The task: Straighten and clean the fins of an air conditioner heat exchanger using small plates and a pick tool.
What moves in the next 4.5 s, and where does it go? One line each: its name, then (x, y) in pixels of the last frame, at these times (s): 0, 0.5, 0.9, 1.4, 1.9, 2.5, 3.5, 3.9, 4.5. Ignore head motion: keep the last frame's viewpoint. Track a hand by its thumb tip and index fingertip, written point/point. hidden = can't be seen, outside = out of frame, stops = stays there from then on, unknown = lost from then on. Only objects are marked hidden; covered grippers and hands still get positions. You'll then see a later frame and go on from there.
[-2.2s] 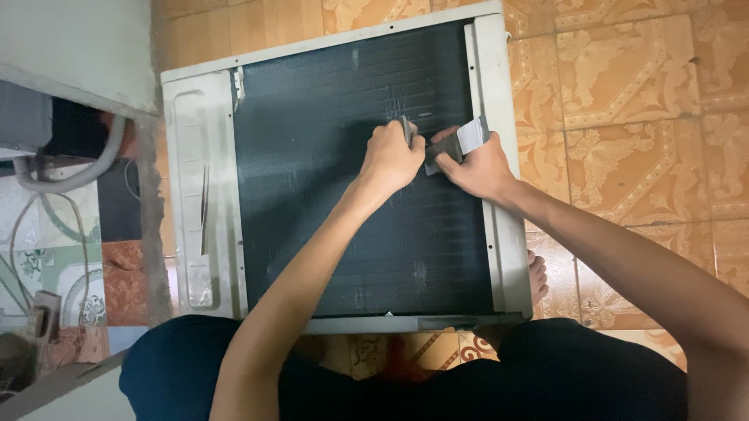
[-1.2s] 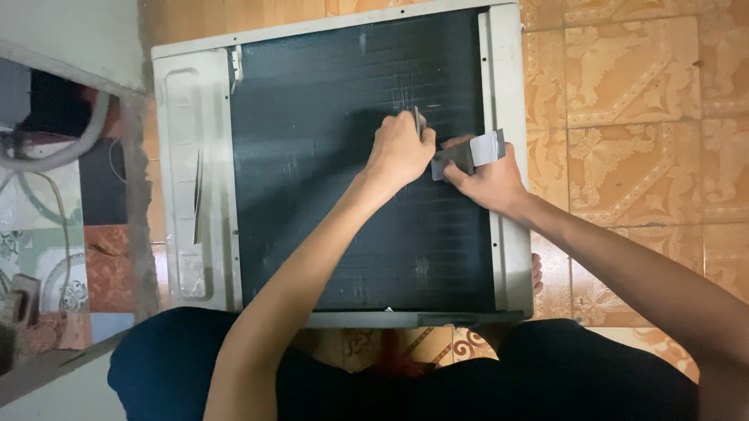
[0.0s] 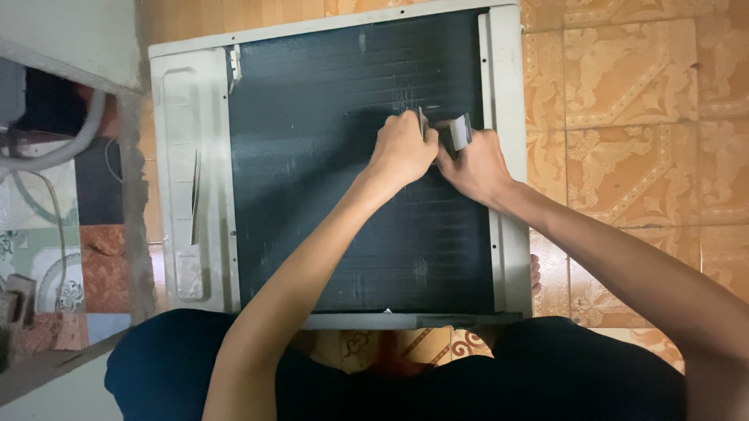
plain grey metal plate: (423, 123) (420, 122) (417, 120) (407, 113) (416, 116) (422, 116) (421, 114) (424, 114) (425, 128)
metal plate with white label: (455, 136) (458, 121) (470, 125) (476, 124) (469, 133) (460, 132) (466, 126) (472, 130) (473, 127)
left hand: (424, 129)/(421, 139) (425, 130)/(420, 136) (424, 128)/(420, 128) (422, 123)/(416, 122) (423, 125)/(417, 125) (427, 126)/(420, 128) (435, 130)/(426, 132) (429, 129)/(426, 135) (426, 137)/(423, 144)
right hand: (431, 143)/(452, 158) (435, 131)/(447, 141) (451, 134)/(443, 123) (459, 132)/(454, 119) (452, 144)/(446, 131) (440, 144)/(439, 137) (442, 135)/(439, 131) (458, 131)/(452, 125) (456, 131)/(450, 124)

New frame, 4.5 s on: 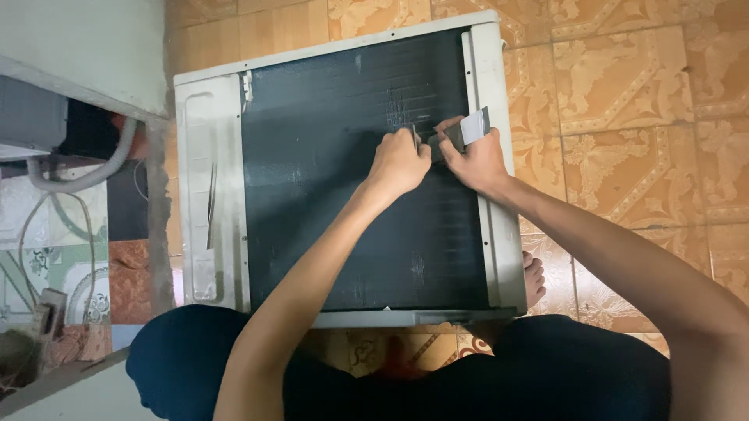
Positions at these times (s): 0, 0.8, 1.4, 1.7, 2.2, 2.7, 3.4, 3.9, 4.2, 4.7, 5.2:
metal plate with white label: (460, 134) (460, 137) (464, 149) (460, 156) (459, 157) (458, 157) (440, 144) (447, 146) (441, 143) (453, 136) (465, 140)
right hand: (444, 139)/(439, 133) (444, 146)/(439, 138) (448, 162)/(443, 147) (446, 171)/(441, 156) (444, 169)/(439, 155) (442, 168)/(441, 154) (428, 159)/(434, 151) (428, 144)/(445, 165) (428, 152)/(443, 167) (431, 139)/(423, 147) (444, 146)/(435, 147)

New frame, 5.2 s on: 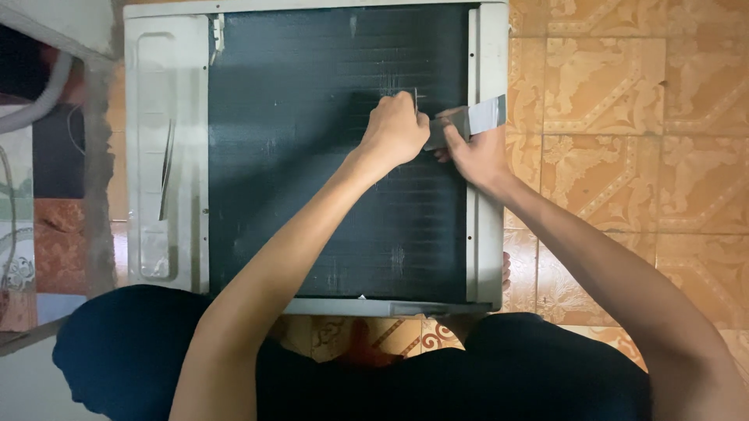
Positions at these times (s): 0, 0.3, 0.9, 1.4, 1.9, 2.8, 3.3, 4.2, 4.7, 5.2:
plain grey metal plate: (417, 103) (409, 99) (415, 102) (415, 102) (419, 101) (419, 104) (415, 101) (406, 90) (405, 93) (404, 97)
metal plate with white label: (467, 122) (468, 124) (470, 118) (463, 100) (444, 92) (446, 105) (467, 117) (464, 125) (468, 130) (461, 127)
left hand: (413, 113)/(413, 120) (410, 108)/(408, 112) (414, 112)/(416, 125) (417, 115)/(416, 128) (420, 118)/(413, 125) (419, 117)/(415, 122) (416, 115)/(412, 119) (413, 97)/(411, 100) stops
right hand: (444, 125)/(435, 125) (450, 124)/(441, 120) (443, 115)/(438, 117) (440, 101)/(440, 96) (431, 102)/(431, 91) (421, 119)/(429, 126) (443, 121)/(434, 114) (446, 132)/(441, 123) (451, 144)/(445, 126) (446, 138)/(442, 125)

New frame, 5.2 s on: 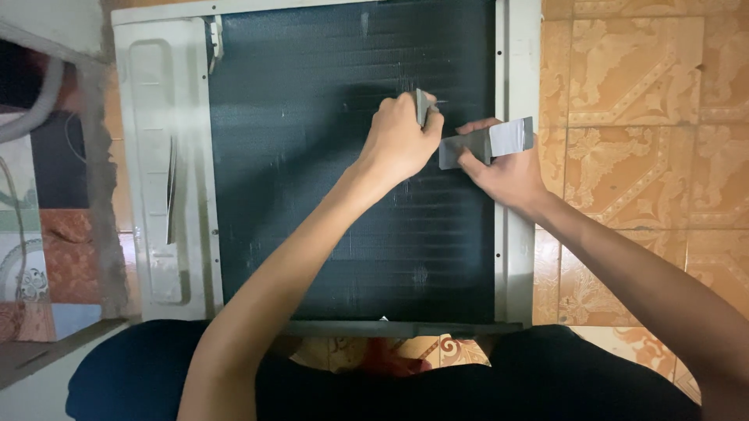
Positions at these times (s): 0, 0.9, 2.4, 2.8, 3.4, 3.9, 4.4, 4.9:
plain grey metal plate: (421, 108) (432, 124) (316, 242) stops
metal plate with white label: (487, 143) (483, 145) (403, 266) stops
long metal tweezers: (171, 189) (171, 189) (191, 175) (402, 323) (505, 221) (483, 204) (476, 203) (467, 208)
left hand: (429, 108)/(430, 103) (433, 124)/(426, 107) (205, 175)/(184, 178) (409, 289)/(399, 298) (338, 333)/(328, 296) (335, 332)/(331, 283) (333, 338)/(329, 289) (335, 338)/(331, 288)
right hand: (466, 150)/(463, 136) (459, 150)/(461, 138) (433, 253)/(419, 239) (415, 290)/(406, 272) (462, 199)/(468, 158) (459, 177)/(452, 157) (457, 180)/(451, 166) (454, 185)/(443, 169)

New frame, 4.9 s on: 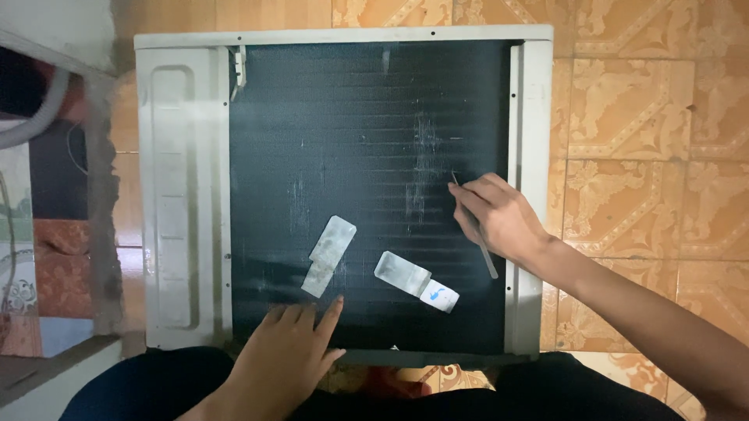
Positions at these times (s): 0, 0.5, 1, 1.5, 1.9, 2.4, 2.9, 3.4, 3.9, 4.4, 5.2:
long metal tweezers: (475, 226) (471, 226) (477, 222) (477, 228) (477, 227) (474, 229) (473, 230) (465, 223) (462, 223) (460, 224) (414, 298)
left hand: (342, 349)/(337, 299) (341, 351)/(337, 301) (339, 353)/(335, 301) (340, 353)/(336, 300) (341, 350)/(336, 300) (341, 352)/(336, 300) (340, 351)/(337, 301) (339, 352)/(335, 299) (339, 351)/(335, 300) (338, 353)/(334, 302) (383, 404)/(374, 344)
right hand: (461, 202)/(451, 186) (457, 201)/(450, 184) (463, 187)/(464, 188) (458, 191)/(461, 197) (456, 194)/(459, 198) (454, 197)/(456, 199) (454, 198)/(454, 197) (452, 186)/(453, 196) (452, 186)/(454, 195) (453, 187)/(450, 187) (424, 225)/(431, 233)

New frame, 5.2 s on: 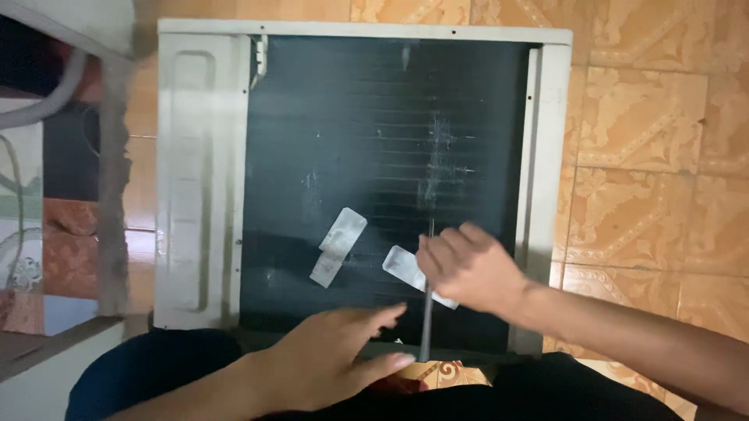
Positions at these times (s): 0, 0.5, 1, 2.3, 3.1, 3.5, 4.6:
plain grey metal plate: (338, 247) (338, 247) (338, 247) (334, 245) (401, 295) (399, 271) (462, 159)
metal plate with white label: (412, 271) (412, 271) (428, 288) (639, 201) (625, 227) (607, 221) (564, 176)
long metal tweezers: (428, 290) (381, 235) (200, 176) (201, 185) stops
left hand: (388, 396)/(381, 338) (284, 313)/(273, 285) (210, 216)/(197, 206) (340, 215)/(326, 207) (367, 291)/(395, 226) (399, 266)/(390, 220) (445, 144)/(448, 137)
right hand: (437, 224)/(444, 232) (443, 237)/(451, 231) (434, 276)/(447, 259) (579, 159)/(592, 155) (544, 181)/(552, 169) (554, 163)/(519, 160) (477, 156)/(479, 145)

